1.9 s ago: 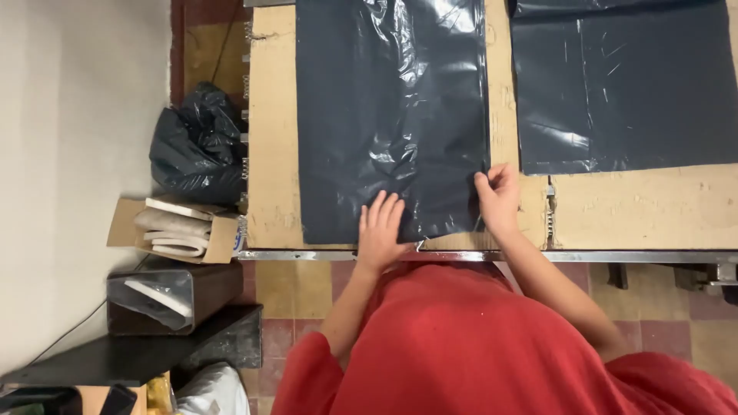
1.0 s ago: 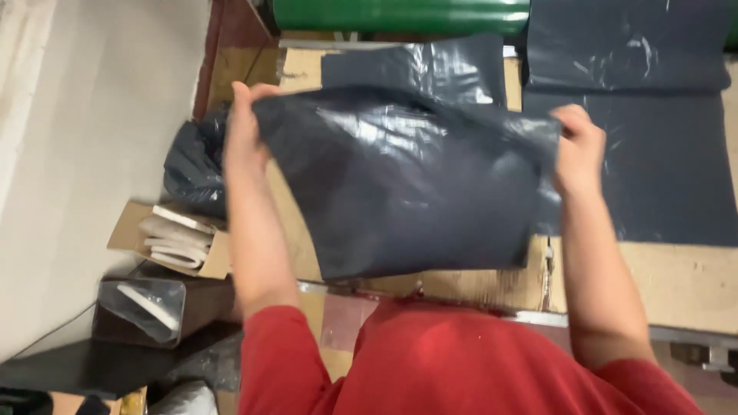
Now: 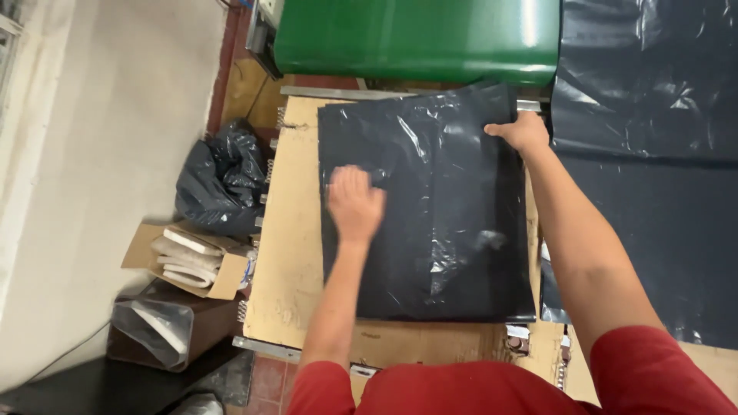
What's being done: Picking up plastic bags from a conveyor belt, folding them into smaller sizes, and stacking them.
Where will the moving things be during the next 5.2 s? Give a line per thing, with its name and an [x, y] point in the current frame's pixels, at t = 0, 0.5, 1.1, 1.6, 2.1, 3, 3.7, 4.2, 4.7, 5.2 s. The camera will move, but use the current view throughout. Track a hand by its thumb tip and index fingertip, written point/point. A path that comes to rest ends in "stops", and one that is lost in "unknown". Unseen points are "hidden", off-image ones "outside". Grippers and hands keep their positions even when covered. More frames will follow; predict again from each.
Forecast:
black plastic bag: [427, 207] [420, 243] [417, 264] [423, 271] [424, 302] [373, 271] stops
black plastic bag: [652, 161] [652, 161] [652, 161] [652, 161] [652, 161] [600, 189] [633, 197] [607, 357] [546, 245] [555, 252]
left hand: [372, 188]/[364, 171] [380, 189]/[393, 182] [334, 232]/[320, 214] [360, 342]/[360, 333] [388, 284]/[394, 309] [608, 376]/[613, 319] [615, 371]/[606, 342] outside [531, 207]/[511, 198] [622, 251]/[618, 234]
right hand: [486, 130]/[511, 121] [485, 192]/[483, 176] [514, 314]/[502, 305] [431, 351]/[420, 318] [448, 369]/[442, 366] outside outside outside [713, 220]/[726, 218] [711, 202]/[728, 189]

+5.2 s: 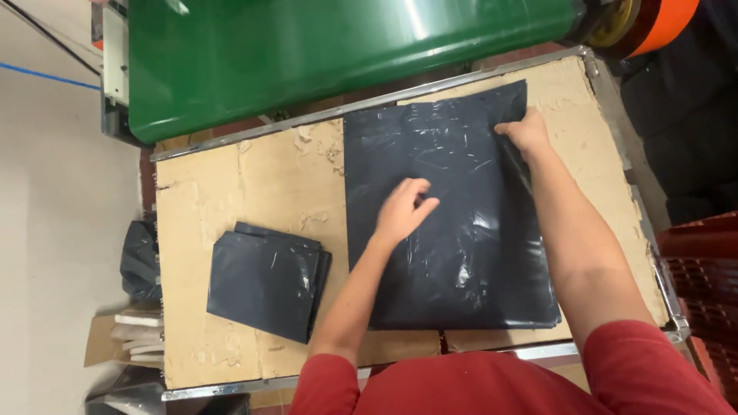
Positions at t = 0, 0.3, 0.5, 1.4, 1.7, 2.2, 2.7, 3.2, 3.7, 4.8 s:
black plastic bag: [450, 213] [441, 260] [436, 282] [421, 312] [443, 319] [457, 308] [465, 293] [461, 289] [391, 330] [211, 326]
left hand: [427, 195]/[422, 182] [360, 200]/[397, 205] [329, 214]/[354, 215] [397, 363]/[396, 357] [440, 311]/[444, 318] [423, 265]/[412, 260] [431, 254]/[422, 246] [431, 248]/[417, 236] [340, 312]/[334, 295] [181, 314]/[180, 313]
right hand: [491, 132]/[504, 118] [515, 220]/[516, 209] [534, 290]/[526, 289] [399, 356]/[402, 337] [454, 359]/[449, 364] [537, 315]/[523, 334] unknown

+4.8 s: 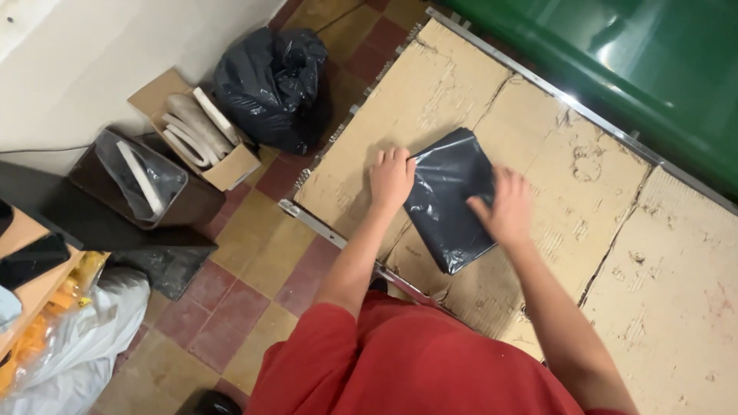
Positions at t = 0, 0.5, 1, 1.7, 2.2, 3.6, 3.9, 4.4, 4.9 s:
black plastic bag: [452, 198] [470, 203] [463, 216] outside outside outside hidden hidden hidden
left hand: [413, 164]/[405, 162] [444, 186]/[427, 154] [455, 177]/[448, 154] outside outside [630, 372]/[632, 366] [503, 270]/[503, 263] [460, 199]/[456, 205] [459, 191]/[455, 196]
right hand: [466, 207]/[487, 172] [433, 260]/[437, 226] [613, 319]/[639, 276] outside/[698, 400] outside outside [612, 295]/[648, 288] [588, 290]/[629, 284] [581, 287]/[624, 281]

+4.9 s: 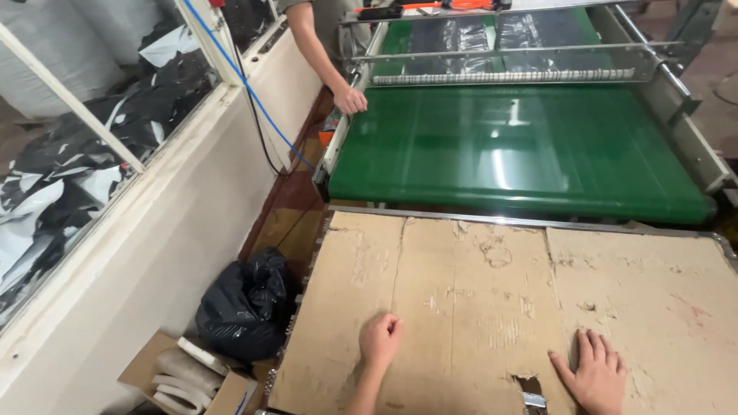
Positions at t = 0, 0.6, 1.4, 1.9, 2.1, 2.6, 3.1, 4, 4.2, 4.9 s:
black plastic bag: [450, 48] [450, 48] [467, 163] [465, 265] [453, 278] [442, 293] [455, 379] [449, 309] [448, 302] [450, 299]
black plastic bag: [548, 43] [548, 43] [613, 190] [620, 264] stops
left hand: [399, 323]/[398, 328] [438, 240]/[437, 245] [431, 231]/[434, 251] [434, 374]/[435, 370] [457, 343]/[442, 317] outside/[445, 411] outside [369, 286]/[362, 290] [366, 277]/[358, 280] [421, 292]/[439, 292]
right hand: [551, 356]/[581, 332] [584, 263]/[586, 265] [633, 280]/[605, 277] [515, 392]/[522, 368] [526, 400]/[535, 366] [504, 378]/[514, 346] outside [505, 277]/[512, 277] [506, 270]/[512, 267] [479, 253]/[483, 249]

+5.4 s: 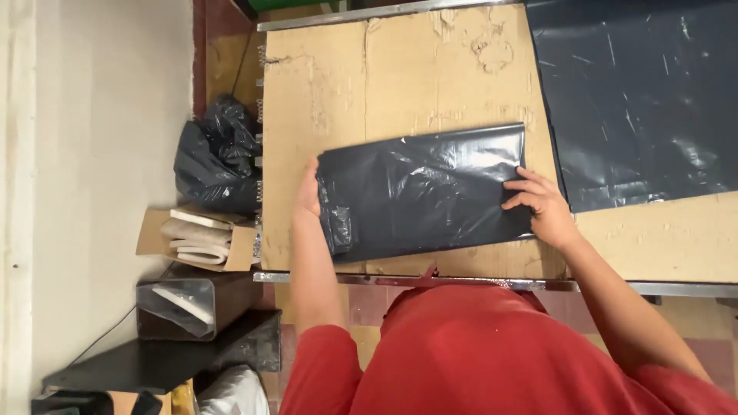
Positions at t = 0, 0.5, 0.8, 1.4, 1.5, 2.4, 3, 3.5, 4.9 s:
black plastic bag: [424, 191] [425, 184] [430, 205] [437, 193] [408, 188] stops
black plastic bag: [640, 86] [640, 86] [640, 86] [640, 86] [675, 44] outside outside [616, 139] [620, 181]
left hand: [315, 158]/[330, 158] [371, 257]/[366, 253] [422, 288]/[414, 286] [388, 180]/[382, 179] [371, 175]/[359, 163] [586, 163]/[616, 134] outside/[728, 358] [571, 71]/[546, 84] [536, 105]/[558, 121]
right hand: [520, 206]/[506, 208] [443, 254]/[427, 217] [412, 290]/[403, 270] [544, 221]/[529, 225] [664, 175]/[672, 169] outside outside outside outside

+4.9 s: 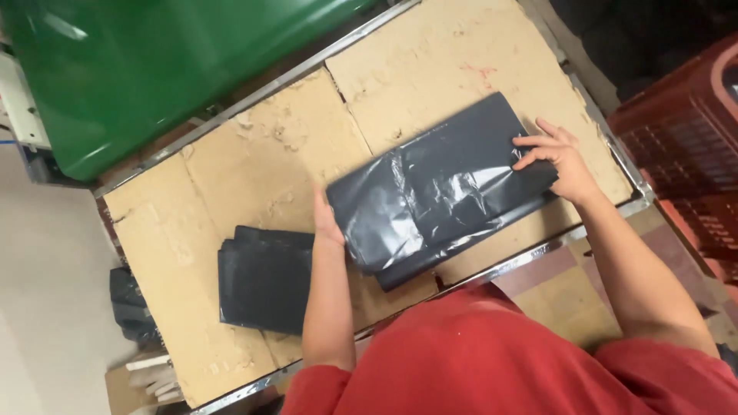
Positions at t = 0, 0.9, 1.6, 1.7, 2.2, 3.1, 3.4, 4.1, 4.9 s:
black plastic bag: [268, 280] [268, 280] [268, 280] [268, 280] [268, 280] [282, 281] [251, 289] hidden hidden
black plastic bag: [441, 190] [470, 206] [495, 178] [491, 179] [501, 218] [393, 279] [257, 332] [270, 286] [279, 298]
left hand: [324, 177]/[358, 173] [479, 282]/[462, 278] [442, 161]/[418, 161] [443, 157]/[415, 154] [460, 244]/[431, 240] [223, 282]/[219, 285] [214, 301]/[229, 282] [221, 283]/[214, 286] [256, 249]/[243, 238]
right hand: [521, 171]/[516, 168] [460, 275]/[451, 257] [534, 198]/[530, 205] [533, 197]/[535, 206] [529, 195]/[530, 192] [439, 246]/[442, 231] [300, 303]/[312, 257] [314, 274]/[322, 271] [309, 281]/[317, 235]

